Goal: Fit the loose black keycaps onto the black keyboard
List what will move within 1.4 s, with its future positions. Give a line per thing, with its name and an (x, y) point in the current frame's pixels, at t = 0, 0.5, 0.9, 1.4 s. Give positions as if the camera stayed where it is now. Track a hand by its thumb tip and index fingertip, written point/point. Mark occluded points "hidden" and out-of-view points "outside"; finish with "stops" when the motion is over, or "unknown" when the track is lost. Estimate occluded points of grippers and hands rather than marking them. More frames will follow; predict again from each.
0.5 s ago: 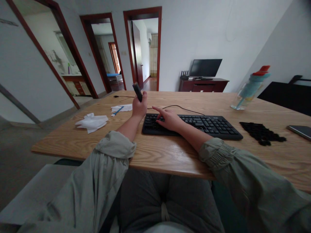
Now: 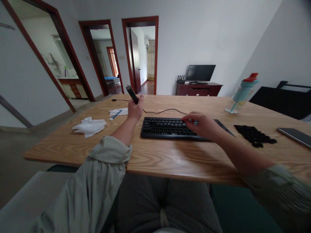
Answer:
black handheld stick-shaped tool: (133, 95) (142, 96) (143, 97) (146, 99)
black keycap: hidden (277, 164) (273, 156) (270, 148)
left hand: (142, 95)/(140, 103) (148, 98)/(144, 106) (148, 99)/(144, 108) (151, 101)/(146, 109)
right hand: (185, 123)/(180, 122) (280, 168)/(284, 167) (264, 158)/(268, 158) (271, 153)/(272, 149)

